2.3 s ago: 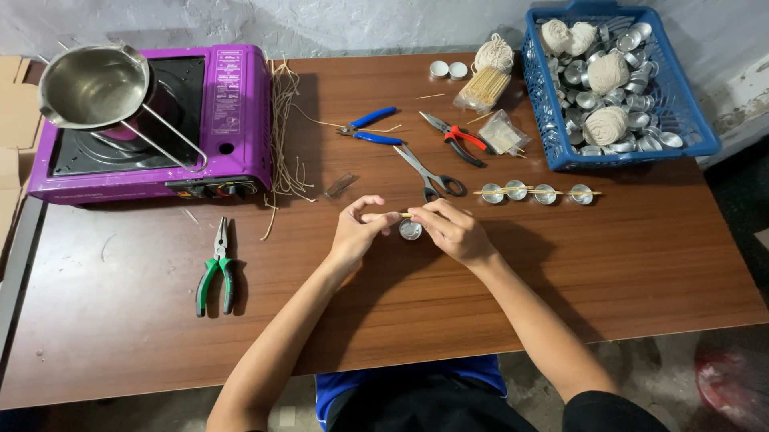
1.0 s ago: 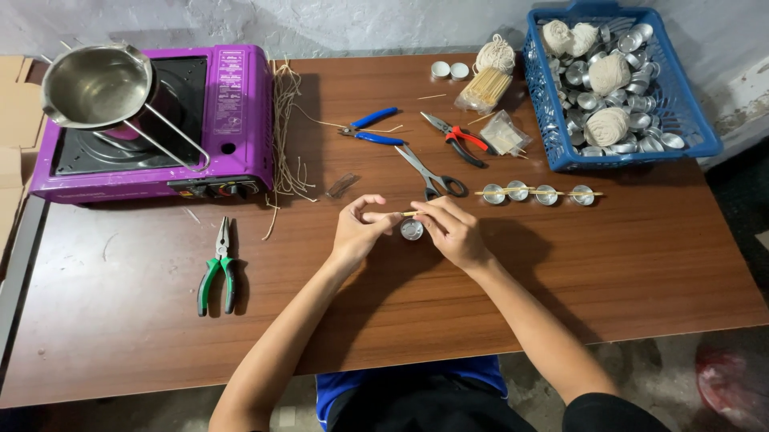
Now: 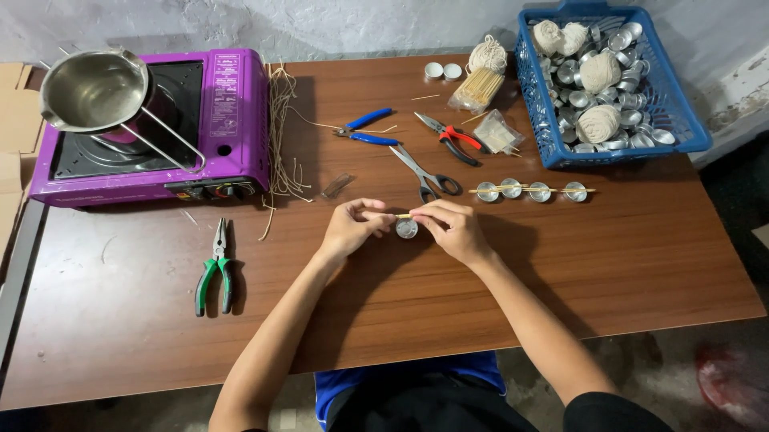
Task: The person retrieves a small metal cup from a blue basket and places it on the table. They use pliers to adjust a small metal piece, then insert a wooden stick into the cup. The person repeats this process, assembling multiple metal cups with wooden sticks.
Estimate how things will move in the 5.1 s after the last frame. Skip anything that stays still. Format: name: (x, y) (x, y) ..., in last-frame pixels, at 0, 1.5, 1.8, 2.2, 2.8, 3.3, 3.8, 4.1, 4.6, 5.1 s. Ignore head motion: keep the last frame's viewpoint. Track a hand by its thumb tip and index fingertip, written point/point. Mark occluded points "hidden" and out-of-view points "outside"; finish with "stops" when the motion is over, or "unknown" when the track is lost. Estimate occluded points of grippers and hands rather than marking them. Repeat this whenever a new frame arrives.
black-handled scissors: (422, 174) (422, 174) (422, 174) (422, 174) (422, 174) (422, 174) (422, 174) (421, 174) (404, 155) (405, 157)
left hand: (392, 222)/(384, 209) (407, 227)/(410, 219) (402, 226)/(400, 212) (399, 223)/(397, 213) (396, 228)/(394, 221) (399, 233)/(397, 217) (392, 246)/(387, 215) (388, 251)/(383, 217) stops
right hand: (411, 214)/(407, 214) (415, 223)/(406, 203) (416, 217)/(415, 217) (418, 221)/(415, 217) (419, 228)/(416, 223) (420, 230)/(416, 224) (431, 207)/(429, 197) (426, 202)/(436, 177) (426, 181)/(420, 156) (603, 329)/(544, 336)

